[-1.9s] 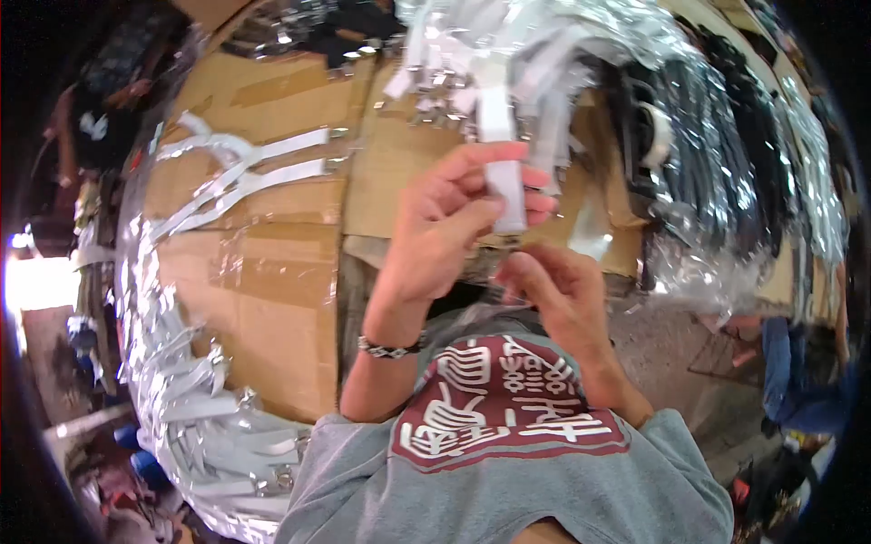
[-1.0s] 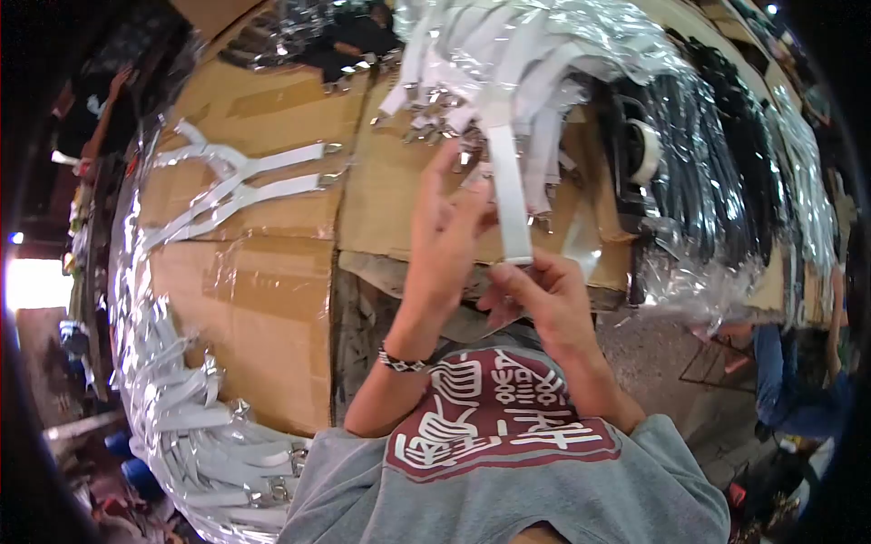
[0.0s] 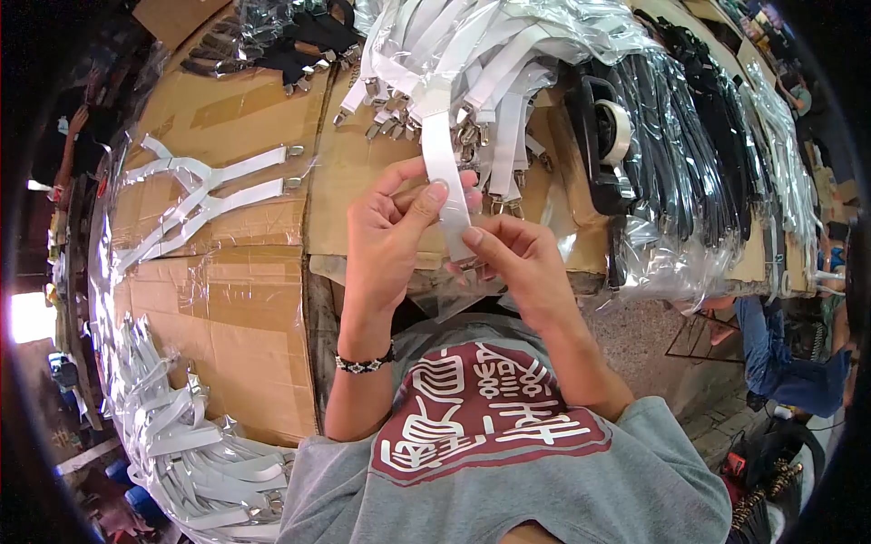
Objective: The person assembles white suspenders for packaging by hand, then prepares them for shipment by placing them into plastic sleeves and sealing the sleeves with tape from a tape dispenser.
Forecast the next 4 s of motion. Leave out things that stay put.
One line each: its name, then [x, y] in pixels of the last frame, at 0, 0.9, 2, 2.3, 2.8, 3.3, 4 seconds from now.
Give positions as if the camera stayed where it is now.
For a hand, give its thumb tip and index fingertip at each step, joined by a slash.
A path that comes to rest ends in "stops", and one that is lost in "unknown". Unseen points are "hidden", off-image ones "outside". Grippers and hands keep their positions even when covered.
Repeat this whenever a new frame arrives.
white Y-shaped suspenders: [433, 99] [438, 101] [447, 110] [446, 106] [448, 114] [458, 143] [457, 157]
clear plastic sleeve: [467, 276] [466, 266] [481, 272] [482, 260] [478, 281] [468, 240] [466, 236]
left hand: [443, 186]/[445, 161] [463, 235]/[440, 166] [469, 236]/[447, 172] [410, 142]/[445, 160] [417, 89]/[425, 95] [428, 120]/[441, 118] [426, 142]/[438, 144]
right hand: [469, 234]/[462, 243] [479, 212]/[483, 216] [474, 224]/[468, 220] [478, 212]/[470, 209] [473, 245]/[461, 244] [463, 208]/[450, 211] [458, 191]/[444, 194]

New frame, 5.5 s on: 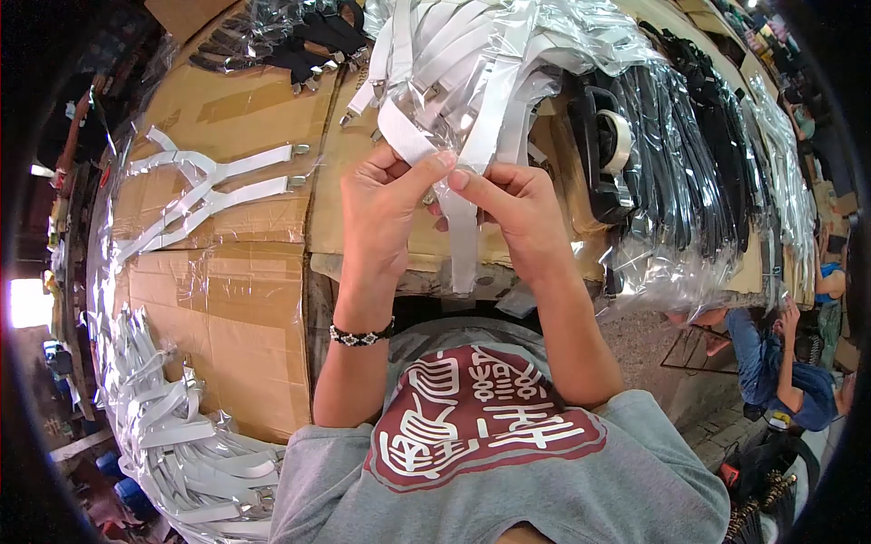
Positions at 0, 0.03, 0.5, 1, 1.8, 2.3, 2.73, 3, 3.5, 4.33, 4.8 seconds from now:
white Y-shaped suspenders: [450, 167] [451, 168] [450, 168] [455, 169] [456, 174] [456, 179] [458, 190] [458, 194] [463, 199] [469, 196] [471, 199]
clear plastic sleeve: [461, 234] [462, 234] [459, 235] [466, 236] [460, 237] [464, 241] [470, 245] [471, 246] [475, 248] [481, 247] [482, 246]
left hand: [446, 152]/[442, 149] [445, 152]/[442, 150] [444, 153]/[441, 148] [447, 192]/[442, 186] [436, 190]/[433, 187] [445, 191]/[446, 194] [440, 190]/[442, 190] [437, 191]/[440, 192] [450, 194]/[447, 200] stops
right hand: [455, 177]/[444, 186] [454, 177]/[445, 186] [454, 180]/[446, 177] [462, 177]/[455, 176] [468, 183]/[463, 185] [469, 192]/[467, 191] [521, 185]/[511, 193] [648, 177]/[650, 179] [626, 185]/[624, 191] [638, 196]/[633, 195] [635, 207]/[634, 206]

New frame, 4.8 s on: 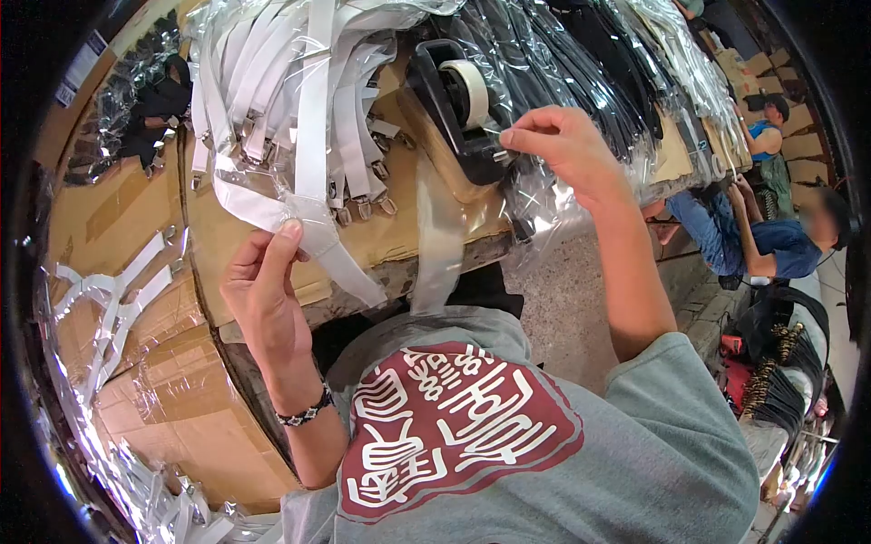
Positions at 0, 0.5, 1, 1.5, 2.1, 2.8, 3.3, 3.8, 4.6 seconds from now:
white Y-shaped suspenders: [308, 220] [309, 219] [312, 219] [315, 217] [323, 210] [317, 200] [312, 200] stops
clear plastic sleeve: [340, 264] [344, 265] [348, 265] [350, 263] [359, 261] [352, 262] stops
piece of clear tape: [493, 129] [502, 137] [490, 148] [488, 152] [486, 149] [320, 212] [315, 199] [320, 194] [311, 204]
left hand: [287, 229]/[291, 228] [290, 229]/[294, 228] [291, 227]/[295, 226] [294, 225]/[299, 230] [303, 215]/[308, 216] stops
right hand: [506, 141]/[508, 141] [518, 143]/[513, 159] [504, 156]/[496, 165] [497, 160]/[493, 169] [492, 157]/[493, 164] [334, 211]/[334, 209] [327, 195]/[327, 195] [333, 186]/[337, 185] [321, 201]/[324, 199]

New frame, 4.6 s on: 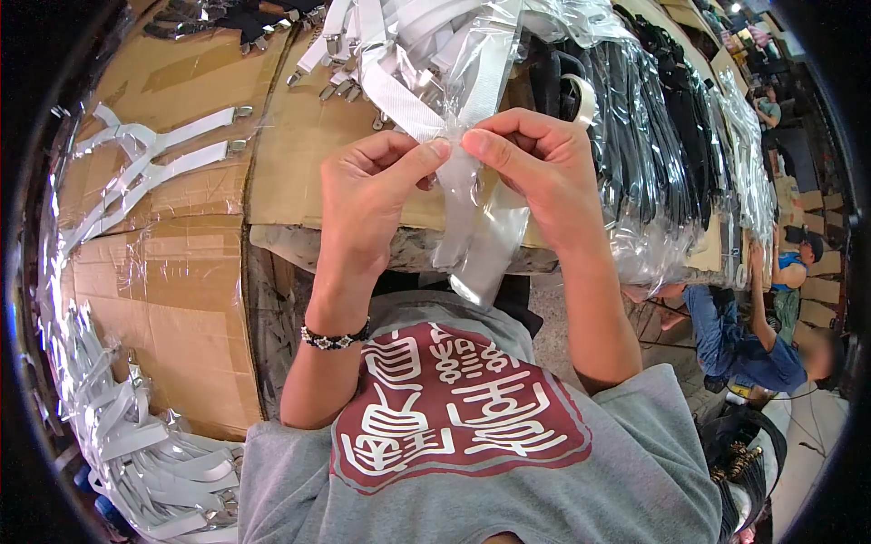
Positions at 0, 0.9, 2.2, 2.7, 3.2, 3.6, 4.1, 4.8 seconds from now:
left hand: [441, 144]/[438, 156] [442, 145]/[437, 157] [435, 147]/[432, 157] [439, 147]/[437, 155] [430, 140]/[427, 153] [430, 139]/[427, 156] [435, 140]/[432, 157] [454, 155]/[438, 136]
right hand: [474, 140]/[468, 142] [475, 136]/[473, 138] [456, 103]/[499, 64] [461, 111]/[447, 113] [454, 147]/[467, 171] [453, 163]/[460, 169] [473, 133]/[469, 153] [476, 127]/[475, 159]

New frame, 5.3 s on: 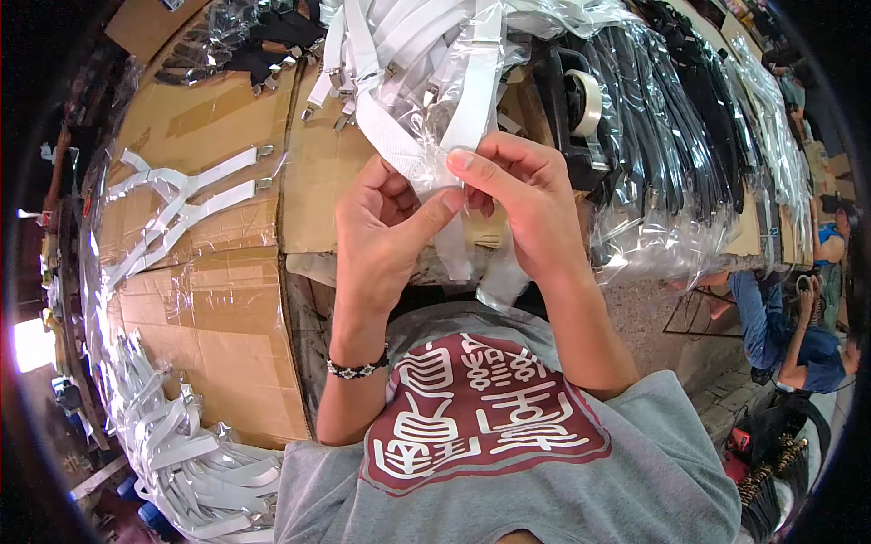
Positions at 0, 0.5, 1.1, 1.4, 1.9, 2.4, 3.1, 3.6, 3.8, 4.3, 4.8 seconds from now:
white Y-shaped suspenders: [437, 163] [431, 162] [429, 157] [405, 162] [387, 140] [366, 174] [417, 171] [420, 166] [422, 165] [433, 165] [434, 173]
clear plastic sleeve: [450, 234] [446, 230] [443, 221] [418, 221] [376, 204] [388, 315] [420, 231] [429, 228] [434, 226] [442, 226] [440, 230]
left hand: [457, 186]/[439, 153] [436, 186]/[432, 167] [383, 224]/[367, 192] [441, 222]/[382, 162] [393, 203]/[366, 156] [363, 208]/[372, 172] [392, 184]/[399, 179] [394, 153]/[406, 158] [388, 156]/[404, 168] [412, 175]/[419, 178] [412, 169]/[421, 169]
right hand: [458, 157]/[463, 183] [451, 161]/[459, 187] [455, 147]/[455, 178] [458, 137]/[434, 181] [424, 157]/[425, 166] [379, 57]/[396, 53] [444, 163]/[442, 169] [444, 163]/[443, 167] [450, 163]/[448, 175] [457, 165]/[457, 178] [460, 168]/[454, 186]

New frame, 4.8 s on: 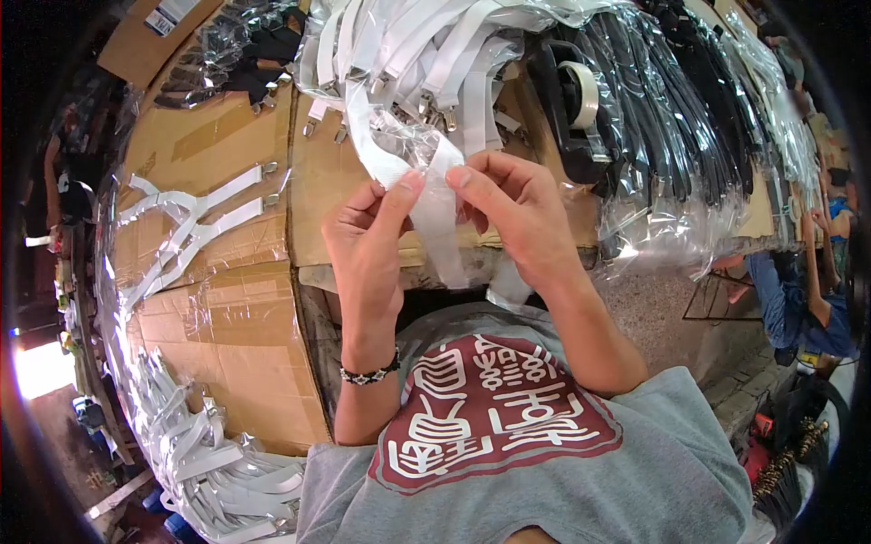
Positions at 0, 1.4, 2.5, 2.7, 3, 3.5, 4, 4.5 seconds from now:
white Y-shaped suspenders: [430, 181] [425, 186] [419, 189] [417, 193] [407, 190] stops
clear plastic sleeve: [441, 237] [444, 237] [429, 246] [424, 248] [415, 252] [416, 254] [421, 254] [425, 249]
piece of clear tape: hidden [607, 164] [433, 202] [423, 194] [410, 204] [413, 202] [413, 207] hidden
left hand: [408, 179]/[418, 178] [400, 216]/[406, 203] [406, 221]/[401, 190] [405, 227]/[375, 185] [409, 229]/[367, 179] [414, 229]/[368, 176] [417, 216]/[372, 178] [422, 215]/[374, 178]
right hand: [454, 175]/[451, 192] [617, 173]/[609, 176] [460, 200]/[447, 198] [445, 194]/[436, 191] [428, 206]/[421, 201] [429, 206]/[424, 200] [429, 213]/[425, 202] [436, 193]/[434, 181]

